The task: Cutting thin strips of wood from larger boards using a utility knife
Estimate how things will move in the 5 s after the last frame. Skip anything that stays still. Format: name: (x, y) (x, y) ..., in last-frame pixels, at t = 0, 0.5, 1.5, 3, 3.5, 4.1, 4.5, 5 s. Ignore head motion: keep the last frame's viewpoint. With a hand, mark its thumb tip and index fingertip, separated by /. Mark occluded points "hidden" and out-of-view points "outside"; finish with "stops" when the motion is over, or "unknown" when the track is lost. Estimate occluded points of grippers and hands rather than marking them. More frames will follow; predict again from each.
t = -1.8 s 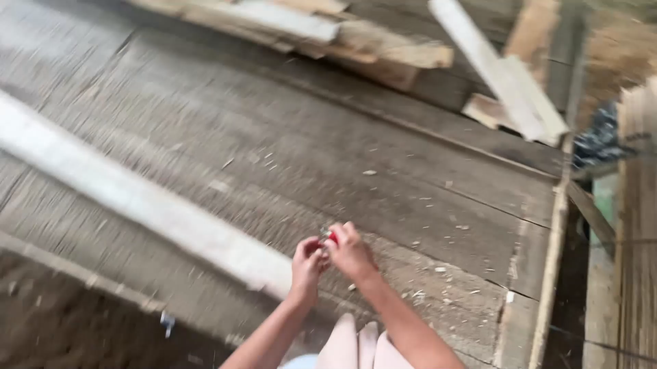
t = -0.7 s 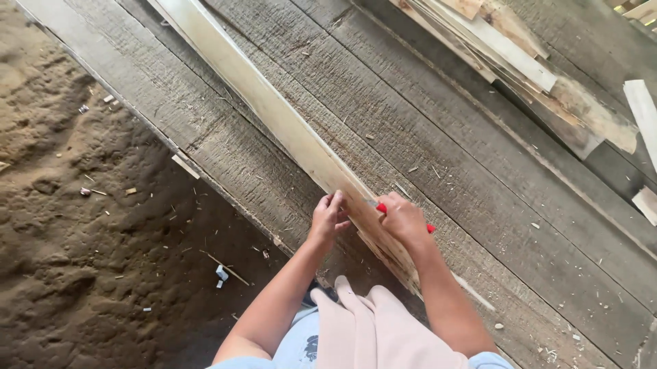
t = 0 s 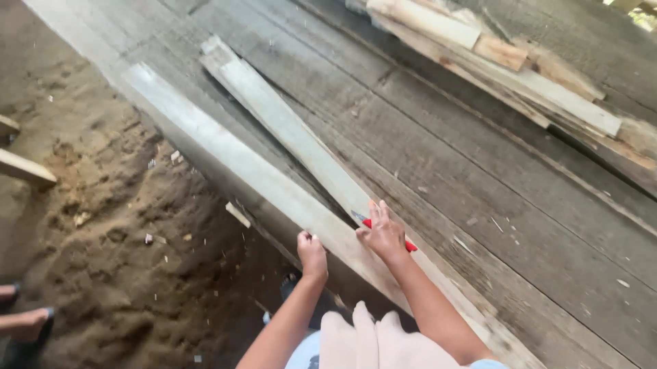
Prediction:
red utility knife: (385, 233) (379, 200) (364, 215) (375, 230) (378, 227) (366, 230) stops
long pale wood strip: (308, 215) (287, 173) (285, 158) (261, 140) (263, 136) (274, 140) (266, 140) (250, 130)
stack of long wood strips: (344, 184) (326, 151) (332, 133) stops
left hand: (314, 236)/(313, 230) (327, 217)/(326, 216) (316, 208)/(319, 196) (304, 178)/(308, 178) (287, 163)/(294, 149) (314, 208)/(322, 174) (306, 202)/(318, 177) (310, 188)/(309, 184)
right hand: (360, 230)/(373, 204) (363, 204)/(375, 173) (350, 217)/(354, 204) (360, 222)/(361, 218) (364, 222)/(366, 209) (348, 229)/(365, 206) (346, 236)/(363, 210) (360, 230)/(360, 218)

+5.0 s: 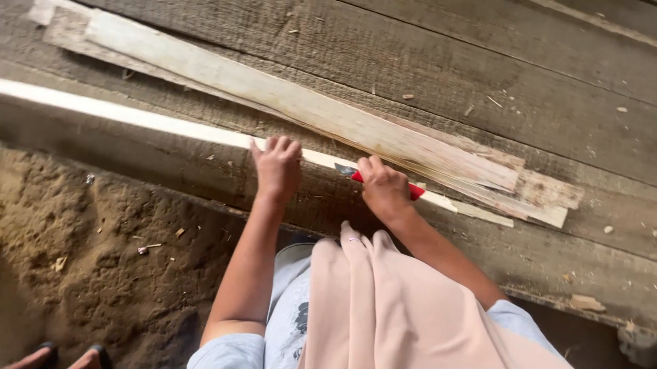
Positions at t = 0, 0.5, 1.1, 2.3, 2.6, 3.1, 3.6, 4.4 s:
red utility knife: (380, 181) (374, 189) (364, 185) (380, 192) (374, 199) (394, 200) (420, 220) (639, 314)
long pale wood strip: (200, 132) (231, 135) (237, 131) (211, 123) (213, 124) (196, 117) (203, 124) (223, 150)
left hand: (298, 157)/(297, 154) (320, 192)/(315, 151) (327, 189)/(320, 149) (327, 179)/(321, 145) (324, 171)/(311, 137) (331, 168)/(318, 143) (327, 169)/(308, 145) (600, 288)/(610, 277)
right hand: (371, 184)/(367, 172) (352, 200)/(355, 172) (354, 194)/(345, 176) (361, 196)/(361, 165) (369, 203)/(352, 176) (387, 202)/(375, 177) (414, 221)/(400, 195) (625, 301)/(628, 297)

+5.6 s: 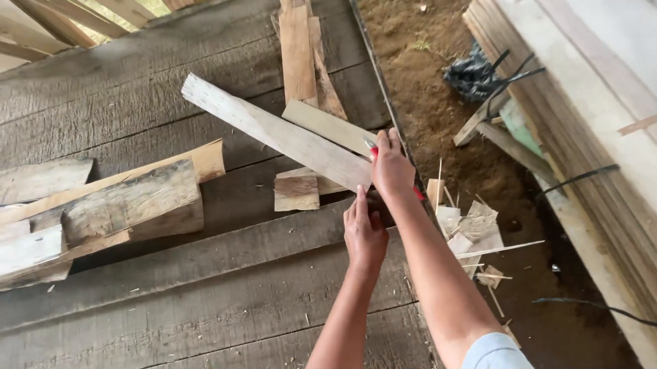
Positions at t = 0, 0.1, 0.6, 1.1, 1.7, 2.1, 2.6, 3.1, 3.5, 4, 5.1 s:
red utility knife: (393, 170) (391, 166) (393, 258) outside outside outside outside outside outside outside outside
short yellowish wood slat: (337, 129) (334, 127) (330, 247) outside outside outside outside outside outside outside outside
left hand: (378, 216)/(360, 188) (378, 214)/(359, 186) (356, 288)/(341, 260) outside outside outside outside outside outside outside outside
right hand: (376, 156)/(382, 135) (374, 157)/(381, 129) (384, 249)/(384, 252) outside outside outside outside outside outside outside outside

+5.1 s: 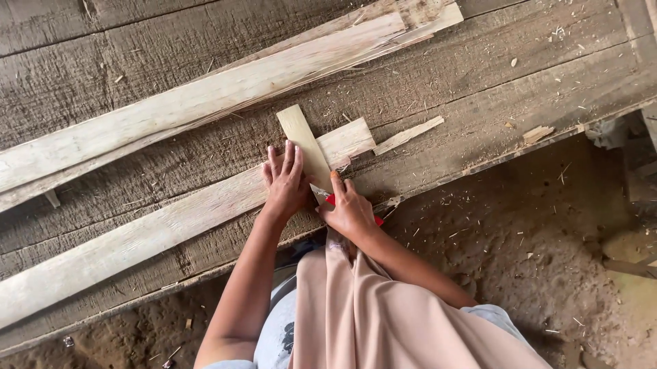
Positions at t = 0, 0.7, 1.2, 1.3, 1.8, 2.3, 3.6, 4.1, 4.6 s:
red utility knife: (347, 206) (349, 205) (352, 206) (352, 206) (352, 206) (352, 206) (333, 175) (352, 168) (349, 164)
left hand: (312, 181)/(300, 150) (317, 180)/(300, 146) (320, 182)/(301, 147) (320, 181)/(301, 147) (320, 181)/(301, 146) (321, 181)/(301, 147) (305, 183)/(299, 150) (299, 193)/(304, 152) (296, 192)/(305, 151)
right hand: (324, 210)/(335, 175) (322, 210)/(336, 173) (323, 213)/(335, 173) (322, 214)/(335, 173) (323, 213)/(337, 173) (326, 214)/(335, 174) (316, 161)/(322, 158) (336, 153)/(340, 148) (326, 166)/(340, 150)

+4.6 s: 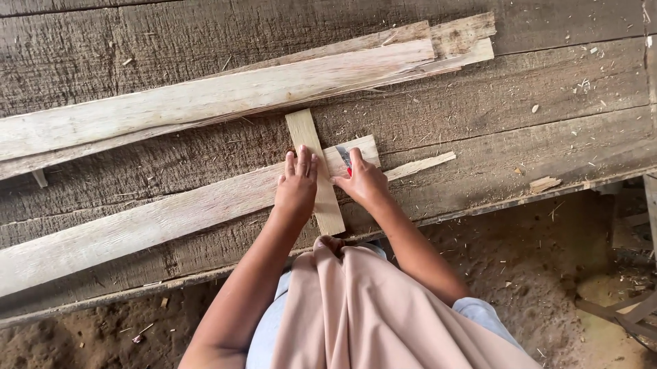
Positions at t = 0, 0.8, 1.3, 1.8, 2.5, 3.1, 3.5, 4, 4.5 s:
red utility knife: (357, 179) (357, 180) (356, 183) (342, 190) (348, 217) (346, 197) (340, 191) (346, 203) (365, 228)
left hand: (297, 198)/(313, 157) (303, 203)/(315, 157) (309, 206)/(310, 157) (311, 200)/(312, 157) (311, 204)/(311, 159) (317, 208)/(310, 160) stops
right hand: (333, 178)/(350, 163) (335, 179)/(350, 164) (347, 165)/(348, 158) (328, 169)/(331, 165) (336, 194)/(341, 186) (332, 176)/(340, 174) (326, 169)/(332, 164) (333, 180)/(338, 176) (348, 204)/(353, 194)

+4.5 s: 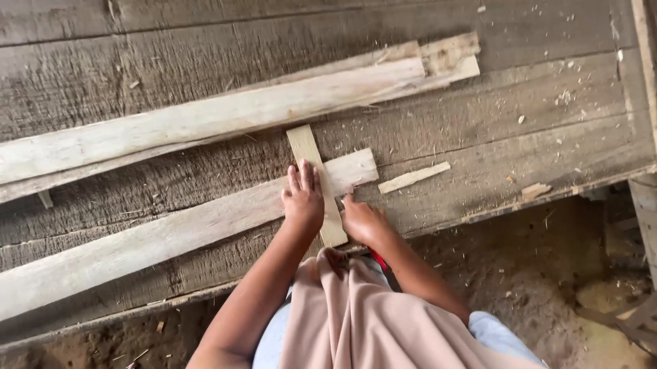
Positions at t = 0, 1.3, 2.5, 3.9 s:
red utility knife: (364, 236) (355, 230) (344, 200) (358, 230)
right hand: (348, 212)/(352, 203) (349, 212)/(348, 207) (330, 179)/(335, 177) (345, 212)/(350, 207)

